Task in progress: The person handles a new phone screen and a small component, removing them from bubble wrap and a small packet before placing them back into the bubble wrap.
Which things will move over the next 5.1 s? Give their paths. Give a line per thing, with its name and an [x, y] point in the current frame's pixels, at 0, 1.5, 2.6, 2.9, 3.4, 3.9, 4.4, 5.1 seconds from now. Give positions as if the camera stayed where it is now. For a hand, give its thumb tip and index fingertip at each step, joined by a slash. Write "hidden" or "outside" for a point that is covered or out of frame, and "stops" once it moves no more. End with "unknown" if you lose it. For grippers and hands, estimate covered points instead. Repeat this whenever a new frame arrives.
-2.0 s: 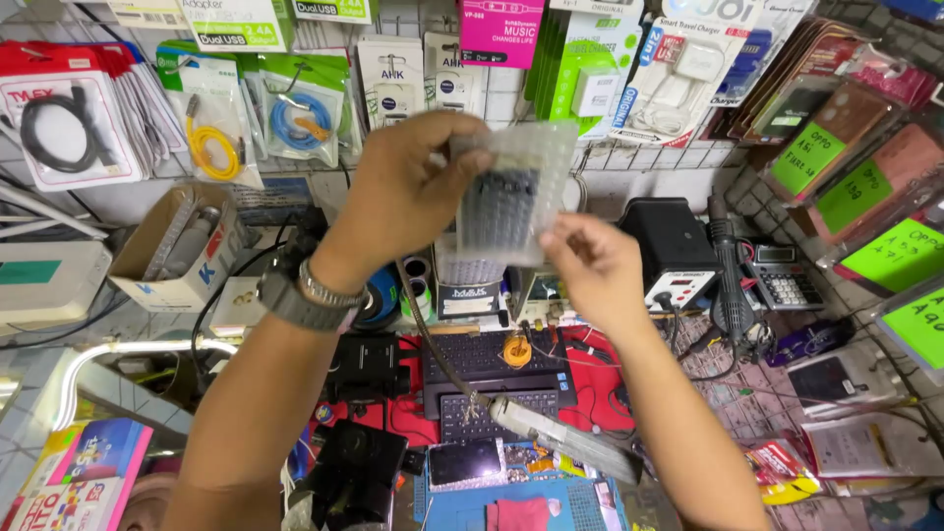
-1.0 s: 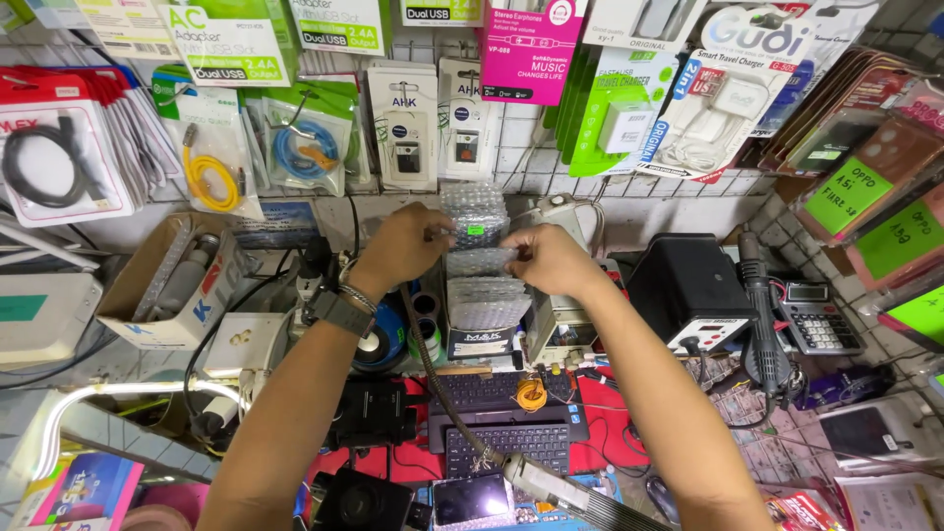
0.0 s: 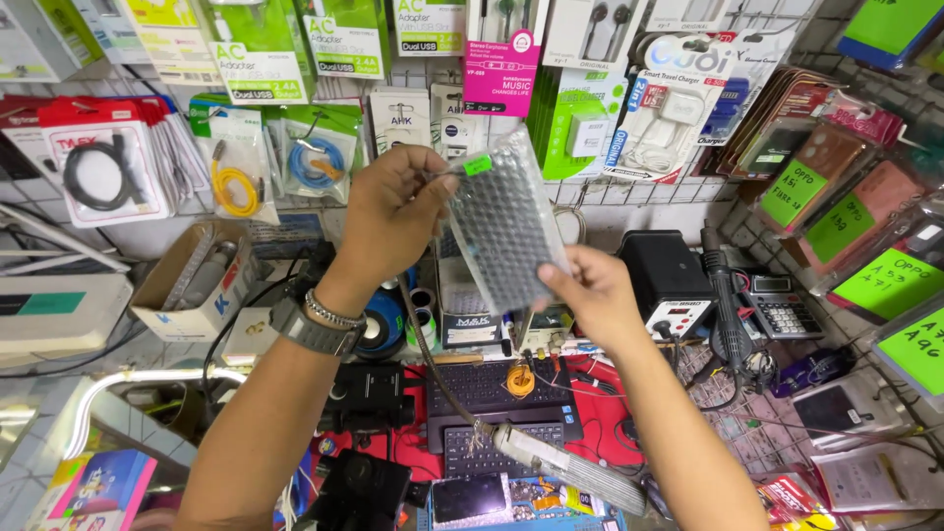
bubble wrap sleeve with green sticker: [504, 224] [526, 463] [517, 503] [515, 511] [525, 506] [536, 482] [526, 463] [530, 452]
left hand: [447, 179]/[448, 174] [428, 470]/[462, 372] outside/[543, 479] outside/[544, 490] outside/[542, 476] outside/[548, 442] [484, 529]/[499, 455] [485, 469]/[495, 461]
right hand: [542, 271]/[534, 259] outside/[657, 478] [501, 498]/[553, 409] [499, 494]/[543, 410] [523, 502]/[551, 428] [527, 499]/[555, 417] [528, 494]/[553, 415] [523, 480]/[549, 395]

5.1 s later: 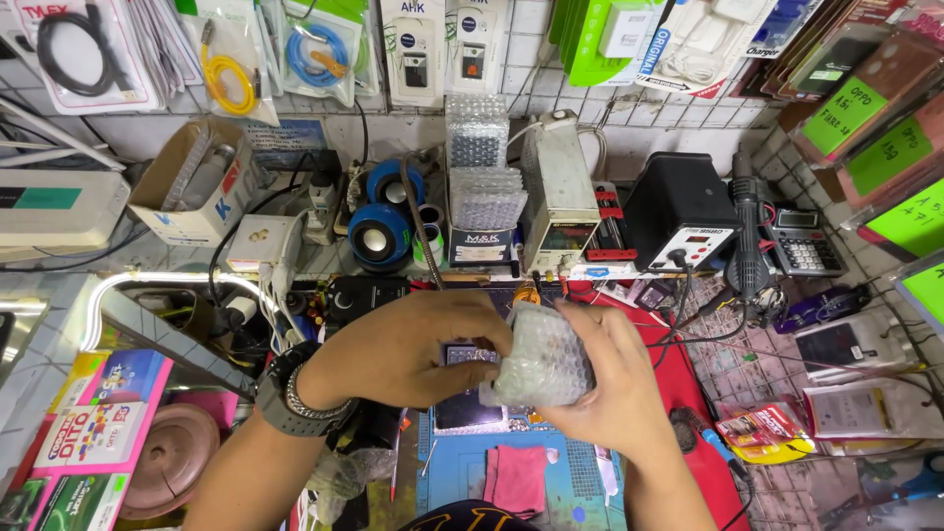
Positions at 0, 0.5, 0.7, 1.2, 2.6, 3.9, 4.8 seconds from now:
bubble wrap sleeve with green sticker: [540, 358] [542, 364] [543, 369] [566, 406] [501, 404] [484, 413] [514, 380]
phone screen with flex cable: hidden hidden hidden hidden hidden [498, 405] [508, 378]
left hand: [495, 370]/[505, 363] [494, 359]/[500, 374] [498, 363]/[503, 378] [526, 357]/[548, 337] [490, 401]/[498, 408] [471, 398]/[478, 409] [478, 365]/[474, 384]
right hand: [528, 388]/[562, 307] [529, 401]/[560, 310] [527, 408]/[551, 314] [595, 431]/[515, 377] [507, 469]/[516, 344] [522, 414]/[517, 413] [511, 416]/[539, 340]

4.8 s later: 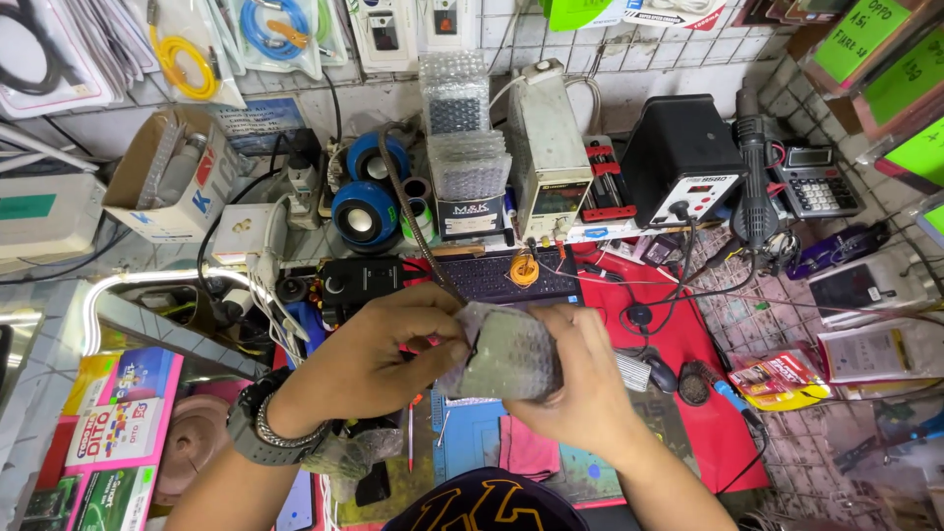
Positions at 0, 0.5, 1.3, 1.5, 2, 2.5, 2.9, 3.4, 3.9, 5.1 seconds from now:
bubble wrap sleeve with green sticker: [504, 355] [530, 332] [553, 414] [554, 416] [566, 414] [558, 411] [547, 408] [548, 418] [548, 424] [552, 418]
phone screen with flex cable: [499, 354] [507, 326] [553, 355] [559, 360] [579, 352] [560, 346] [530, 278] [514, 268] stops
left hand: [462, 346]/[460, 364] [455, 317]/[429, 335] [535, 305]/[536, 275] [545, 318]/[550, 281] [562, 348]/[575, 280] [555, 319]/[520, 338] [506, 244]/[490, 271] [480, 231]/[497, 232] [468, 221]/[486, 188] [481, 228]/[502, 214]
right hand: [507, 391]/[531, 311] [522, 375]/[566, 282] [579, 393]/[563, 388] [583, 396]/[565, 391] [593, 396]/[570, 381] [585, 391]/[572, 398] [563, 414]/[554, 396] [561, 424]/[572, 429] [563, 431]/[560, 429] [571, 420]/[572, 419]

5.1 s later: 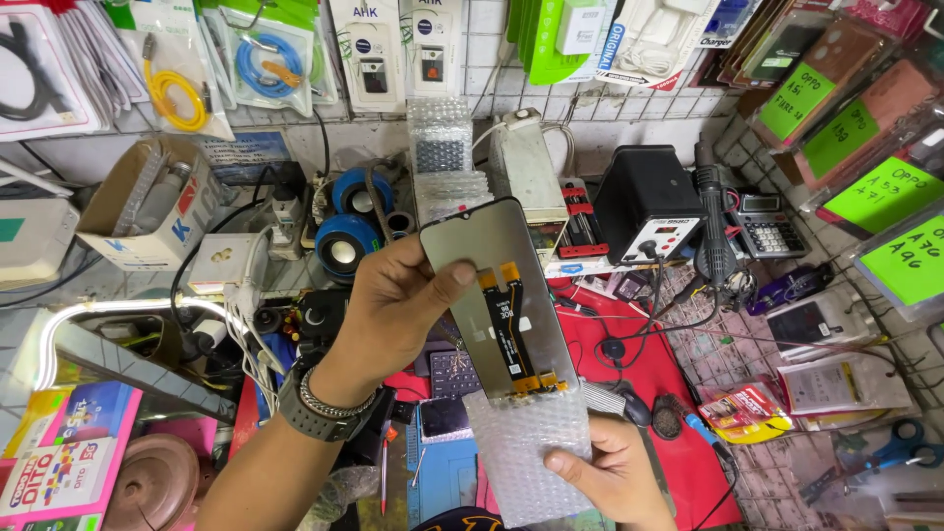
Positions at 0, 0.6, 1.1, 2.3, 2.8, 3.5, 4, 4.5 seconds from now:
phone screen with flex cable: [497, 304] [516, 332] [508, 320] [538, 387] [433, 392] [411, 399] [415, 400] [433, 411]
left hand: [467, 267]/[486, 254] [491, 305]/[498, 302] [485, 320]/[491, 308] [513, 389]/[524, 363] [386, 323]/[426, 348] [326, 385]/[398, 384] [323, 382]/[394, 377] [367, 370]/[417, 388]
right hand: [550, 455]/[551, 454] [546, 430]/[528, 423] [547, 420]/[532, 413] unknown

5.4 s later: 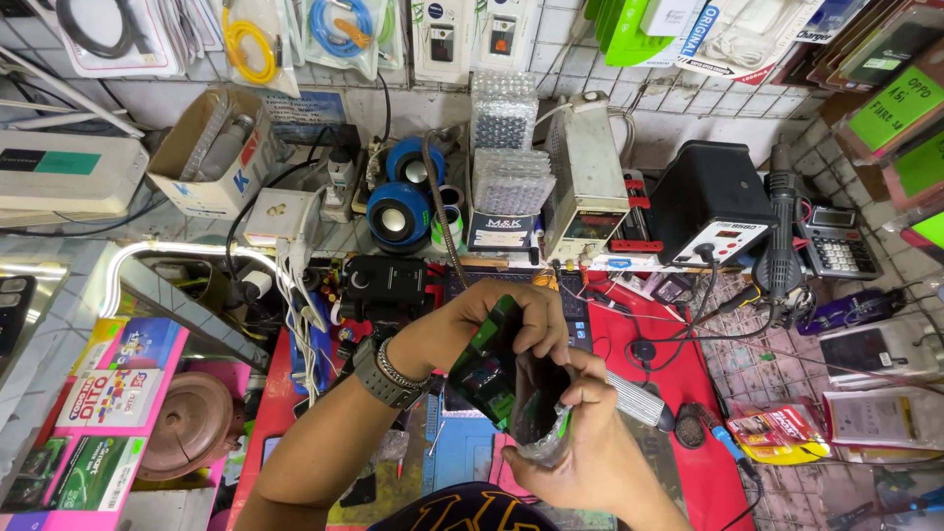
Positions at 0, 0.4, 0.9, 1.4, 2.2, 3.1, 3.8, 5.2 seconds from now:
bubble wrap sleeve with green sticker: [547, 438] [566, 445] [607, 428] [606, 411] [602, 397] [601, 390] stops
phone screen with flex cable: [509, 372] [531, 365] [598, 322] [589, 317] [593, 304] [591, 304] [592, 307] [584, 304]
left hand: [524, 343]/[511, 351] [550, 339]/[544, 341] [548, 369]/[560, 347] [562, 374]/[555, 374] [550, 347]/[555, 356] [545, 338]/[550, 341] [542, 339]/[542, 345] [538, 341]/[536, 346]
right hand: [510, 453]/[574, 401] [535, 444]/[590, 395] [572, 408]/[656, 385] [564, 400]/[649, 381] [560, 387]/[651, 374] [558, 375]/[648, 374] [559, 374]/[646, 377] [552, 383]/[637, 371]

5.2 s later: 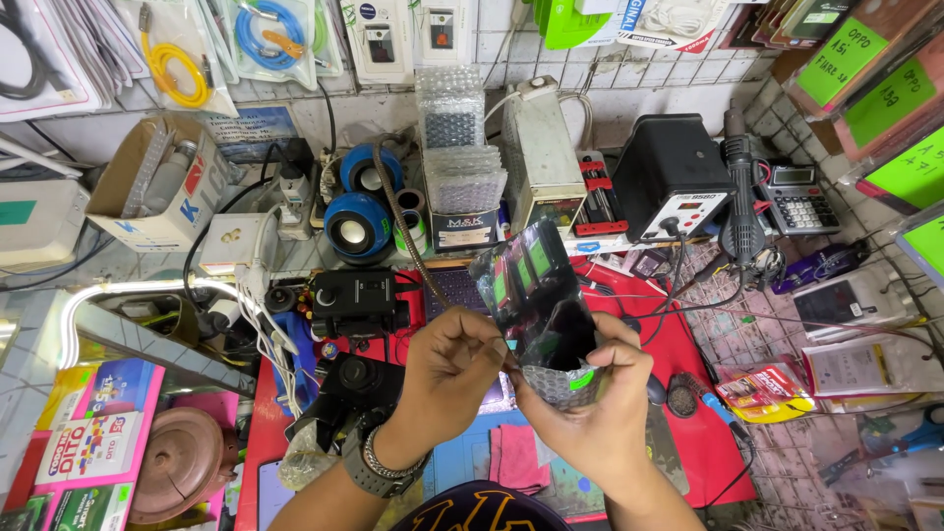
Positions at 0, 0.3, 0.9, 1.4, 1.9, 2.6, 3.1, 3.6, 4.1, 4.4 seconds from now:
bubble wrap sleeve with green sticker: [561, 386] [560, 387] [558, 386] [559, 384] [558, 382] [557, 387] [554, 392] [533, 421] [517, 425] [522, 421]
phone screen with flex cable: [541, 299] [539, 300] [538, 300] [535, 300] [530, 300] [527, 303] [523, 307] [488, 329] [476, 323] [478, 326]
left hand: [499, 343]/[496, 350] [499, 344]/[498, 350] [499, 344]/[498, 350] [499, 347]/[500, 349] [497, 351]/[499, 347] [497, 351]/[498, 353] [497, 356]/[494, 360] [491, 364]/[441, 260] [482, 355]/[443, 254] [481, 357]/[447, 255]
right hand: [519, 384]/[599, 362] [519, 384]/[599, 362] [518, 382]/[597, 360] [519, 386]/[596, 354] [519, 386]/[594, 352] [518, 387]/[595, 358] [515, 396]/[587, 358] [504, 420]/[541, 358] [483, 413]/[527, 357] [495, 414]/[529, 357]

